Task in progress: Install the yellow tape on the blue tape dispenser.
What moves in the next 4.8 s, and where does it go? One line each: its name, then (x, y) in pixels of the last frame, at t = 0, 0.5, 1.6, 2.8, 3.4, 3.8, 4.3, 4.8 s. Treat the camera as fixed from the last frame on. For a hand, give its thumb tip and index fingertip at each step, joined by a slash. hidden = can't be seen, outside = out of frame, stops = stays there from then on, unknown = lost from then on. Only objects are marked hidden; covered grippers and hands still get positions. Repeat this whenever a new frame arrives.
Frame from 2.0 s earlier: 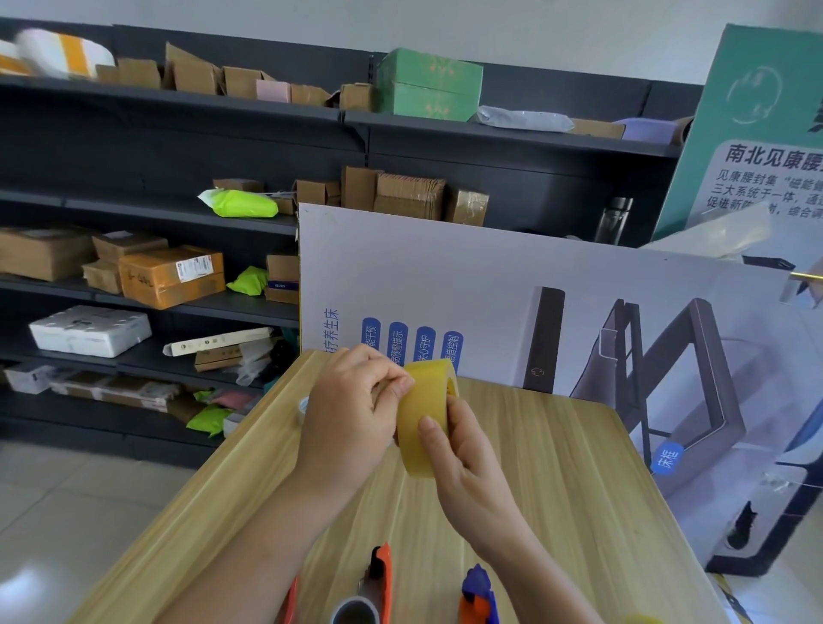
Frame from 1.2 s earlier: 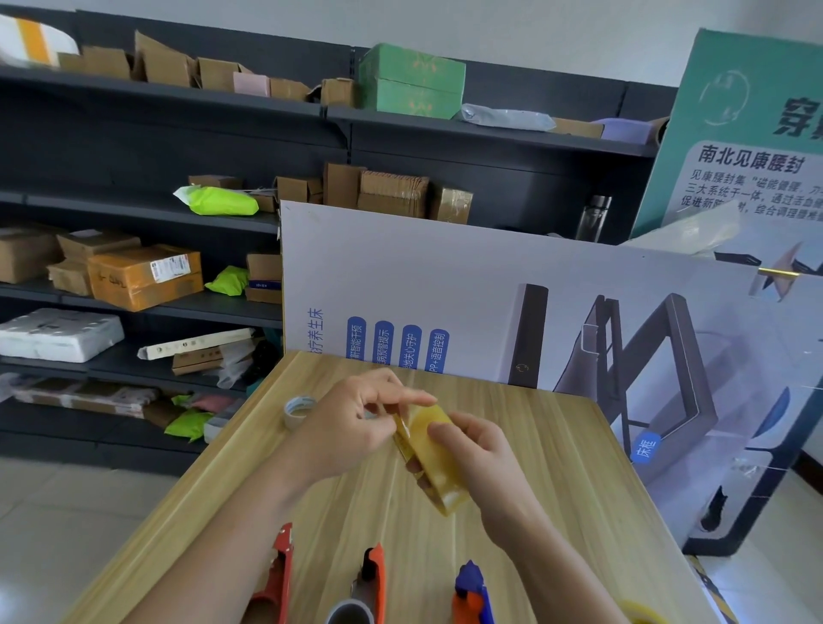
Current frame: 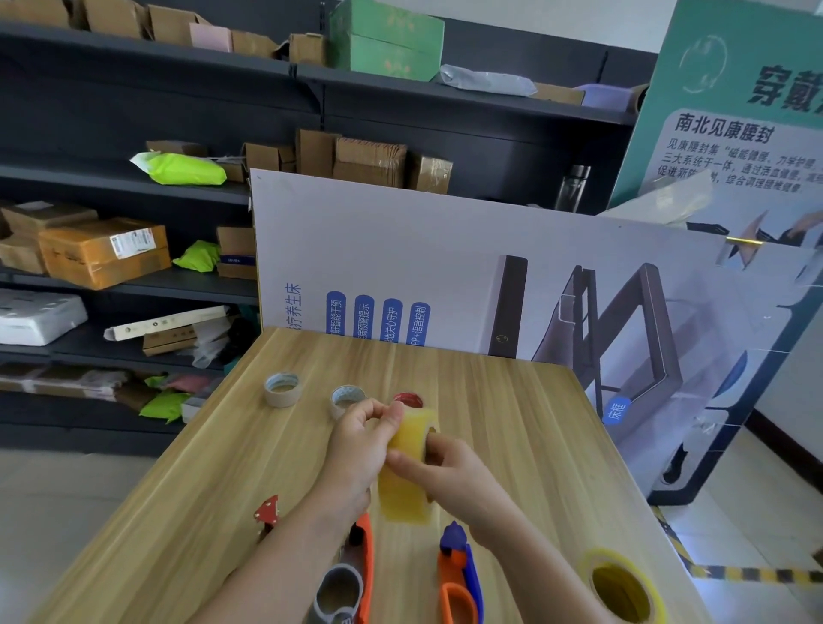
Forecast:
yellow tape roll: (406, 466) (437, 469) (434, 597) (445, 605) (442, 550) (438, 473) (460, 420) (462, 391)
blue and orange tape dispenser: (458, 576) (458, 576) (477, 539) (465, 541) (458, 487) (460, 406) (488, 341) (493, 312)
left hand: (400, 399)/(400, 421) (423, 423)/(415, 436) (437, 556)/(438, 541) (425, 563)/(427, 554) (407, 489)/(410, 503) (430, 416)/(437, 430) (439, 372)/(439, 357) (460, 359)/(455, 351)
right hand: (385, 449)/(397, 464) (400, 485)/(422, 492) (486, 560)/(480, 571) outside (440, 584)/(447, 576) (440, 485)/(429, 467) (462, 399)/(447, 405) (459, 375)/(459, 392)

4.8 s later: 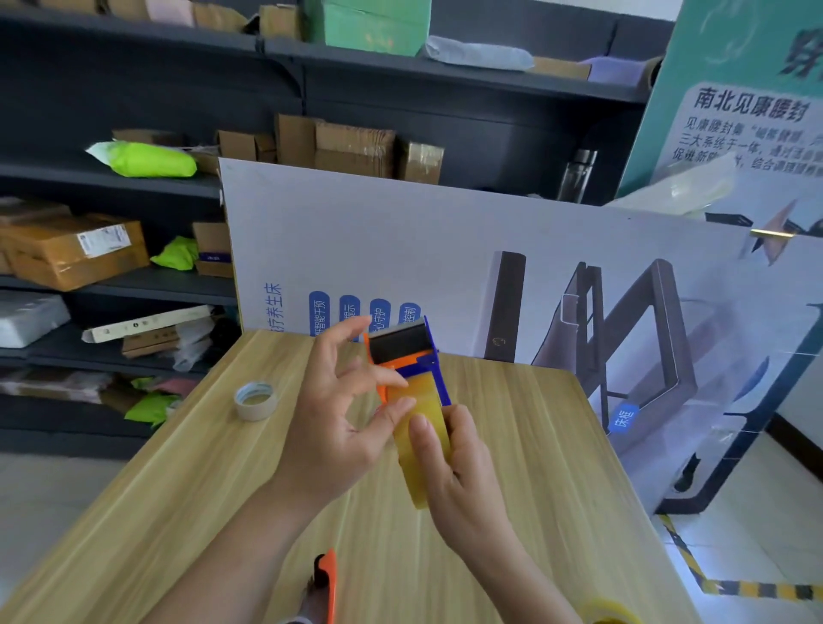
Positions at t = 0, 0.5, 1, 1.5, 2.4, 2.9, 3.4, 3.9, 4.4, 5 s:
yellow tape roll: (420, 437) (413, 426) (398, 433) (399, 444) (385, 459) (389, 474) (379, 462) (399, 478) (417, 461) (426, 449)
blue and orange tape dispenser: (406, 380) (405, 363) (388, 381) (379, 397) (352, 416) (356, 431) (354, 422) (369, 440) (401, 425) (407, 419)
left hand: (416, 398)/(410, 387) (394, 353)/(388, 364) (362, 321)/(355, 338) (365, 308)/(361, 323) (310, 316)/(317, 334) (312, 297)/(311, 309) (274, 234)/(281, 241) (300, 310)/(297, 309) (344, 418)/(356, 405) (374, 425)/(396, 445)
right hand: (414, 419)/(419, 436) (401, 416)/(411, 428) (386, 431)/(399, 438) (379, 428)/(397, 446) (361, 457)/(374, 444) (362, 444)/(366, 466) (364, 461)/(366, 463) (387, 435)/(375, 460) (436, 405)/(411, 438) (438, 403)/(418, 416)

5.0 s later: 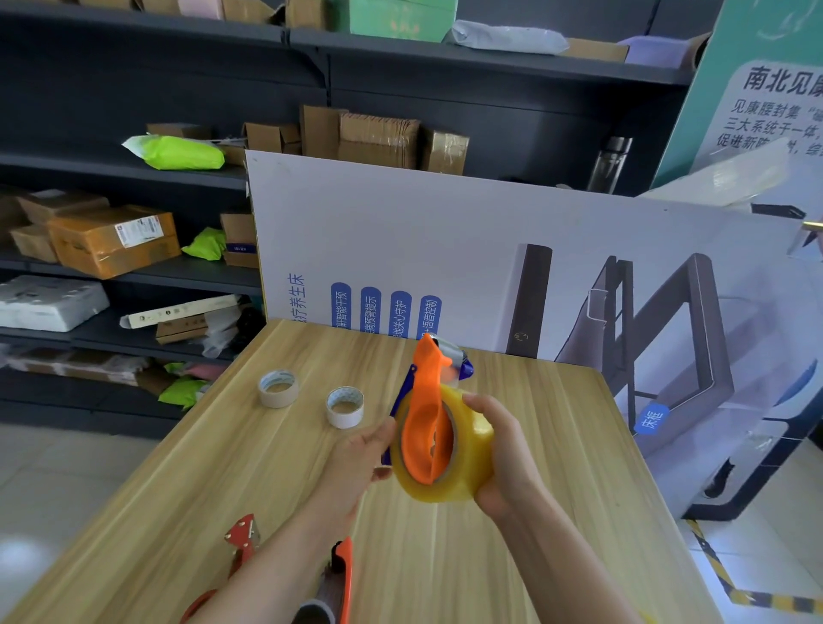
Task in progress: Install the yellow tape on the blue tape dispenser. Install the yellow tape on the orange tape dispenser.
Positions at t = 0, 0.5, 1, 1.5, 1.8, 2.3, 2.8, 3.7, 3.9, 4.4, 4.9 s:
yellow tape roll: (442, 445) (444, 459) (452, 537) outside outside outside outside outside stops
blue and orange tape dispenser: (424, 414) (426, 437) (437, 525) outside outside outside outside outside stops
left hand: (391, 418)/(413, 439) (407, 468)/(422, 479) (429, 560)/(434, 574) outside outside outside outside outside/(467, 618) outside/(501, 613) outside/(595, 603) (629, 589)/(623, 580)
right hand: (456, 399)/(436, 411) (461, 422)/(445, 428) (454, 491)/(445, 506) (464, 621)/outside outside outside outside outside outside outside outside

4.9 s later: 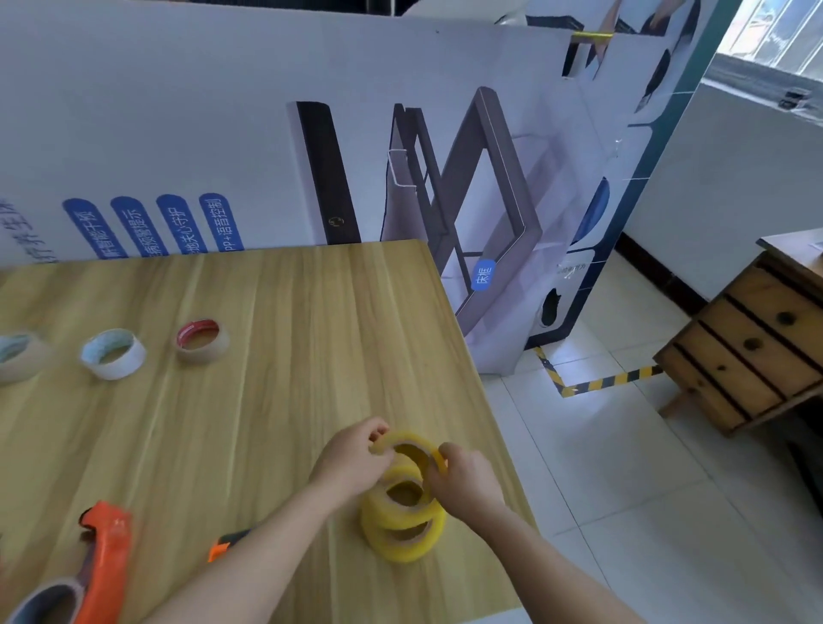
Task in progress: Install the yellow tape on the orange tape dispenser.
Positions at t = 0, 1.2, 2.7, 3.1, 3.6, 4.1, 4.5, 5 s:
yellow tape roll: (406, 473) (61, 410) outside outside outside hidden outside hidden
left hand: (393, 445)/(392, 438) (81, 394)/(96, 343) outside outside outside outside outside unknown
right hand: (431, 460)/(442, 474) (138, 353)/(169, 319) outside outside outside outside outside outside

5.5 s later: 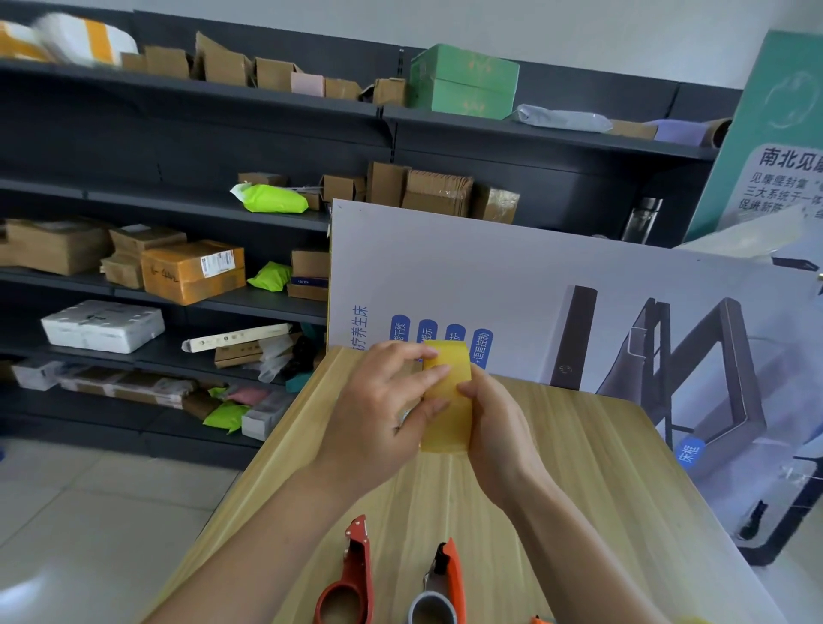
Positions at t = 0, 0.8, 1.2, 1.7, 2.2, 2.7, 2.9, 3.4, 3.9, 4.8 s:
yellow tape roll: (445, 396) (432, 396) (429, 417) (428, 446) (438, 436) (427, 444) (432, 444) (421, 511) (422, 610) outside
orange and grey tape dispenser: (440, 591) (440, 591) (440, 591) (440, 591) (440, 591) (440, 591) (440, 591) (440, 591) (442, 599) (454, 600)
left hand: (447, 391)/(444, 365) (410, 355)/(412, 363) (392, 380)/(441, 365) (417, 409)/(420, 389) (423, 417)/(425, 403) (375, 394)/(384, 406) (375, 397)/(391, 413) (411, 491)/(406, 476) (420, 581)/(420, 558) (450, 600)/(462, 576)
right hand: (458, 388)/(427, 366) (425, 379)/(406, 366) (430, 383)/(418, 378) (434, 401)/(448, 381) (421, 456)/(438, 460) (428, 474)/(433, 468) (429, 481)/(430, 471) (412, 513)/(417, 514) (463, 571)/(468, 587) (473, 556)/(482, 595)

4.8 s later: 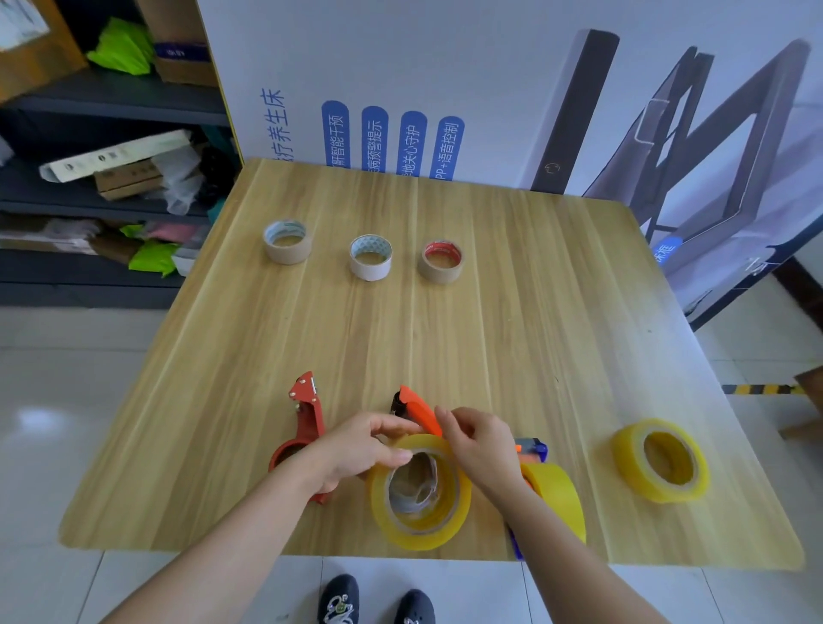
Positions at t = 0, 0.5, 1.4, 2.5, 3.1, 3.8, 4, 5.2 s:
yellow tape roll: (419, 493) (401, 466) (388, 452) (346, 363) (302, 337) (277, 321) (267, 326) (306, 324)
orange and grey tape dispenser: (418, 453) (411, 436) (410, 427) (330, 316) (191, 260) (184, 237) (168, 242) (212, 263)
left hand: (413, 457)/(426, 430) (402, 435)/(411, 410) (370, 412)/(380, 410) (303, 269)/(332, 266) (211, 225)/(175, 139) (216, 256)/(210, 236) (193, 253)/(185, 261) (141, 81)/(143, 127)
right hand: (439, 407)/(449, 444) (432, 435)/(421, 426) (373, 475)/(386, 460) (337, 387)/(338, 355) (293, 300)/(296, 314) (239, 325)/(264, 313) (230, 329)/(269, 317) (257, 351)/(294, 306)

